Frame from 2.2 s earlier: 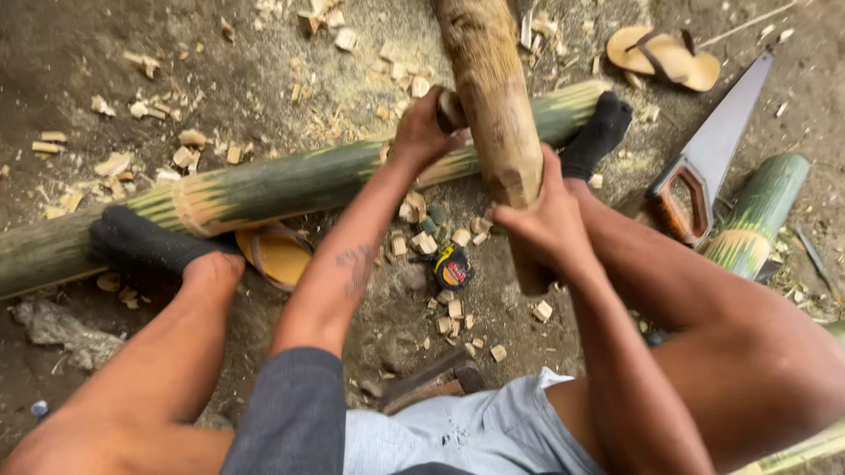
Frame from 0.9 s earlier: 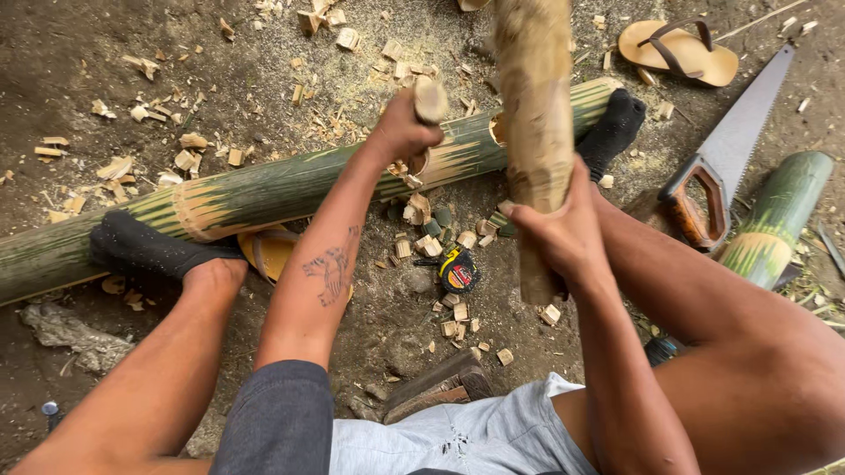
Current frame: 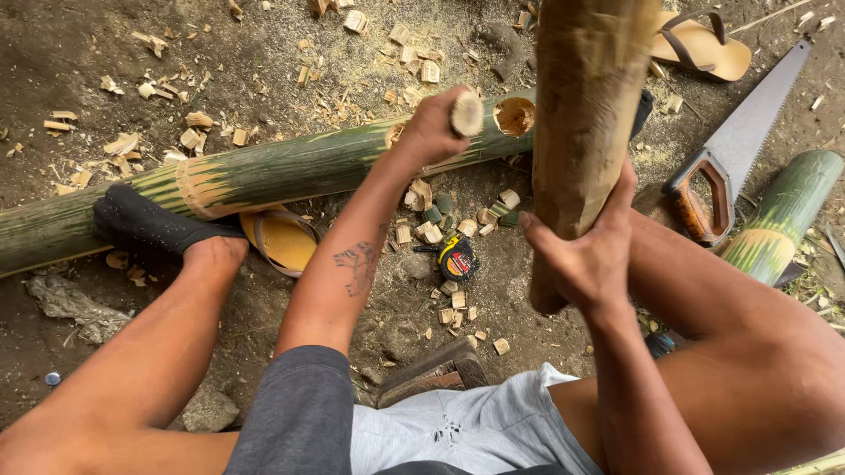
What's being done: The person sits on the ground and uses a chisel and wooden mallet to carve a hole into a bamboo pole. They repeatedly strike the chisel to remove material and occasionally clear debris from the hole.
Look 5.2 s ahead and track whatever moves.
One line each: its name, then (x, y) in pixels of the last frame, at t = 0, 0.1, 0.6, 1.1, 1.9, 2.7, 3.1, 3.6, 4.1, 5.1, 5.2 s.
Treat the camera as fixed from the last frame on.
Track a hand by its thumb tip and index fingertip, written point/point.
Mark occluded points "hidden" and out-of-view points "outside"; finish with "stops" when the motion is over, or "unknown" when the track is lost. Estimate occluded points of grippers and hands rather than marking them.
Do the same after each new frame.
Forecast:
wooden mallet: (586, 106) (531, 114) (486, 133) (479, 112) (482, 116) (483, 115) (481, 115) (443, 73) (488, 63) (508, 121) (508, 109)
wooden-handled chisel: (456, 121) (450, 116) (347, 80) (300, 119) (311, 120) (332, 75) (324, 104) (333, 100) (353, 98) (365, 88) (371, 90)
left hand: (469, 144)/(477, 107) (455, 131)/(462, 87) (356, 50)/(339, 55) (290, 86)/(275, 77) (304, 92)/(300, 93) (331, 34)/(333, 45) (320, 74)/(322, 81) (353, 74)/(352, 74) (372, 80)/(365, 71) (370, 70)/(340, 44) (392, 78)/(373, 55)
right hand: (522, 216)/(602, 147) (507, 219)/(574, 152) (487, 224)/(528, 167) (478, 214)/(516, 162) (478, 211)/(518, 161) (480, 212)/(517, 163) (481, 213)/(518, 162) (472, 210)/(520, 72) (454, 176)/(467, 69) (486, 239)/(535, 171) (486, 230)/(533, 164)

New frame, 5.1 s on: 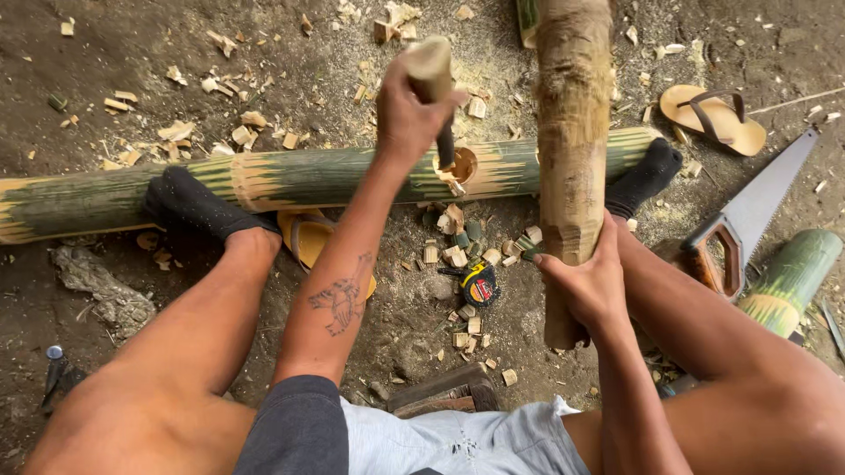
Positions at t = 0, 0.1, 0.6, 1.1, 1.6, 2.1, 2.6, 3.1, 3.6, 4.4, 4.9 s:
wooden mallet: (573, 152) (574, 141) (625, 127) (623, 133) (626, 130) (623, 129) (605, 138) (591, 126) (572, 131) (650, 155) (638, 153)
wooden-handled chisel: (437, 103) (442, 105) (540, 135) (537, 135) (531, 103) (517, 109) (518, 128) (514, 125) (501, 118) (542, 151) (537, 150)
left hand: (448, 88)/(422, 60) (464, 98)/(451, 75) (592, 119)/(581, 109) (582, 114)/(570, 104) (566, 75)/(563, 61) (548, 81)/(536, 71) (547, 96)/(541, 92) (544, 101)/(528, 95) (522, 95)/(513, 92) (596, 148)/(584, 137) (584, 141)/(571, 126)
right hand: (537, 255)/(588, 200) (538, 246)/(587, 193) (574, 224)/(632, 171) (576, 229)/(634, 170) (576, 227)/(642, 166) (571, 233)/(644, 172) (574, 237)/(643, 162) (559, 221)/(634, 157) (563, 237)/(625, 167) (594, 247)/(679, 194) (579, 243)/(657, 191)

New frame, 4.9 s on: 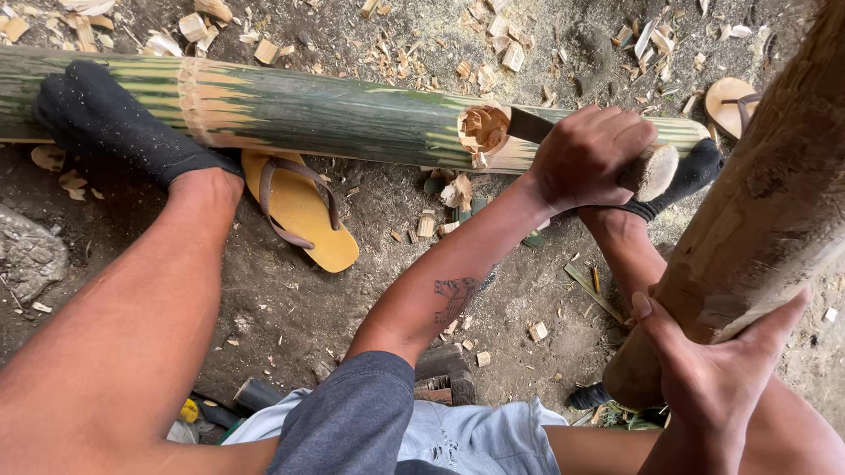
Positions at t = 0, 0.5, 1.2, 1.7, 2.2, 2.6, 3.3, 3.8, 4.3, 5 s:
wooden mallet: (759, 211) (704, 164) (821, 187) (724, 142) (634, 129) (630, 162) (580, 145) (599, 156) (741, 122) outside
wooden-handled chisel: (591, 149) (579, 121) (578, 96) (575, 89) (530, 106) (502, 52) (501, 48) (510, 54) (545, 63) (541, 83)
left hand: (653, 153)/(646, 131) (644, 126)/(625, 101) (643, 82)/(612, 62) (632, 65)/(603, 57) (604, 82)/(583, 55) (544, 5)/(537, 10) outside/(519, 12) (548, 9)/(537, 20) (591, 47)/(577, 33) (583, 68)/(566, 44)
right hand: (646, 300)/(759, 262) (629, 292)/(764, 232) (614, 248)/(721, 183) (601, 239)/(701, 163) (602, 244)/(707, 137) (570, 283)/(633, 231) (543, 259)/(596, 216) (565, 257)/(610, 217) (707, 278)/outside (840, 269)/outside

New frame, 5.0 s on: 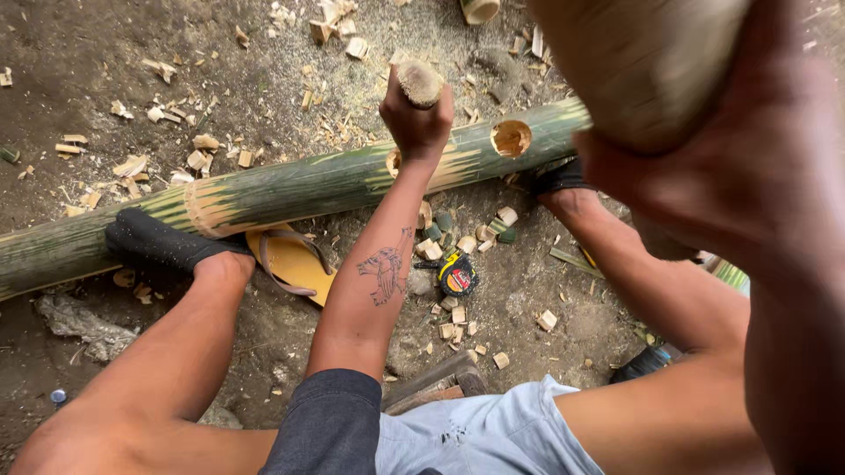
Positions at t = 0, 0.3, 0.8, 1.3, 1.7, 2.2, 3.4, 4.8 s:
wooden mallet: (640, 66) (477, 93) (512, 142) (517, 144) (556, 122) (622, 97) (507, 132) (473, 152)
wooden-handled chisel: (419, 103) (427, 119) (413, 86) (413, 92) (422, 95) (441, 101) (434, 128) (321, 110)
left hand: (440, 81)/(426, 69) (453, 100)/(432, 86) (426, 60)/(428, 65) (423, 56)/(425, 69) (438, 68)/(438, 73) (463, 89)/(460, 82) (448, 114)/(439, 102) (315, 69)/(321, 75)
right hand: (568, 153)/outside (534, 231)/(560, 131) (519, 238)/(555, 184) (520, 244)/(557, 187) (544, 225)/(597, 144) (563, 187)/(628, 38) (537, 248)/(577, 150) (492, 255)/(521, 207)

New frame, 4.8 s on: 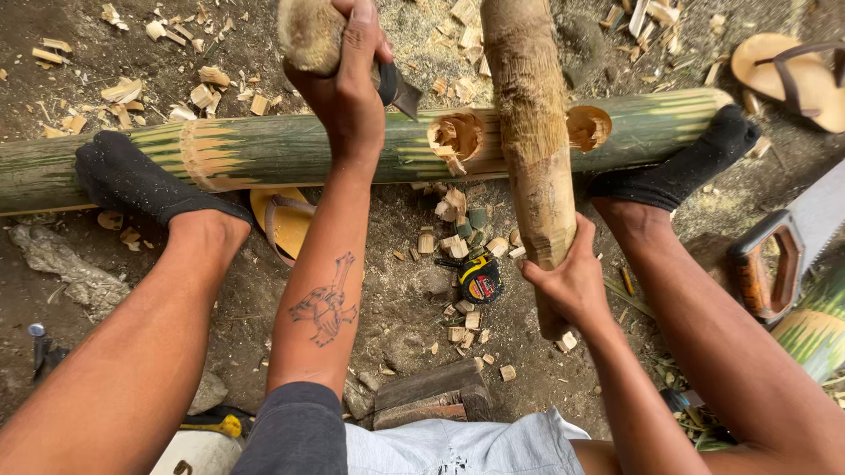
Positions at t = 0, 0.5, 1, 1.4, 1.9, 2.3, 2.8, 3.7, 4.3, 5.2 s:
wooden mallet: (533, 139) (540, 146) (591, 134) (562, 136) (514, 110) (525, 112) (476, 85) (627, 136) (573, 131) (627, 98)
wooden-handled chisel: (359, 69) (376, 88) (417, 47) (404, 83) (417, 76) (429, 66) (426, 79) (402, 70) (414, 71) (432, 57)
left hand: (359, 10)/(366, 19) (382, 39)/(382, 48) outside/(419, 11) (425, 63)/(428, 48) (458, 42)/(463, 40) (456, 45)/(464, 42) (467, 53)/(468, 52) (410, 23)/(415, 31) (443, 39)/(437, 34) (462, 34)/(462, 39)
right hand: (528, 264)/(574, 214) (533, 262)/(584, 201) (563, 264)/(634, 167) (571, 252)/(663, 105) (543, 234)/(613, 75) (540, 227)/(634, 73) (535, 224)/(579, 111) (576, 253)/(667, 163) (562, 262)/(655, 112) (545, 202)/(661, 38)

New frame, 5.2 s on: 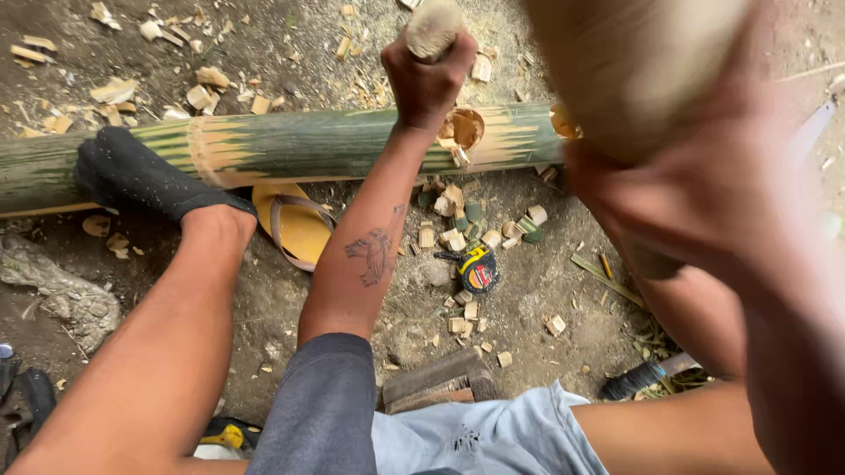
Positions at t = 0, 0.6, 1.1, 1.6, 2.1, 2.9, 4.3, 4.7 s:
wooden mallet: (634, 66) (478, 47) (546, 134) (606, 130) (680, 149) (742, 130) (590, 102) (621, 105)
wooden-handled chisel: (433, 55) (421, 56) (351, 108) (512, 36) (537, 61) (527, 64) (491, 168) (406, 66)
left hand: (462, 34)/(459, 40) (460, 20)/(451, 26) (325, 70)/(308, 71) (557, 18)/(543, 30) (580, 76)/(587, 25) (565, 88)/(569, 39) (515, 158)/(506, 149) (403, 34)/(412, 47)
right hand: (563, 163)/(659, 16) (535, 163)/(556, 45) (538, 244)/(580, 187) (566, 238)/(612, 178) (611, 248)/(674, 185) (626, 220)/(743, 153) (572, 202)/(634, 108) (578, 194)/(651, 102)

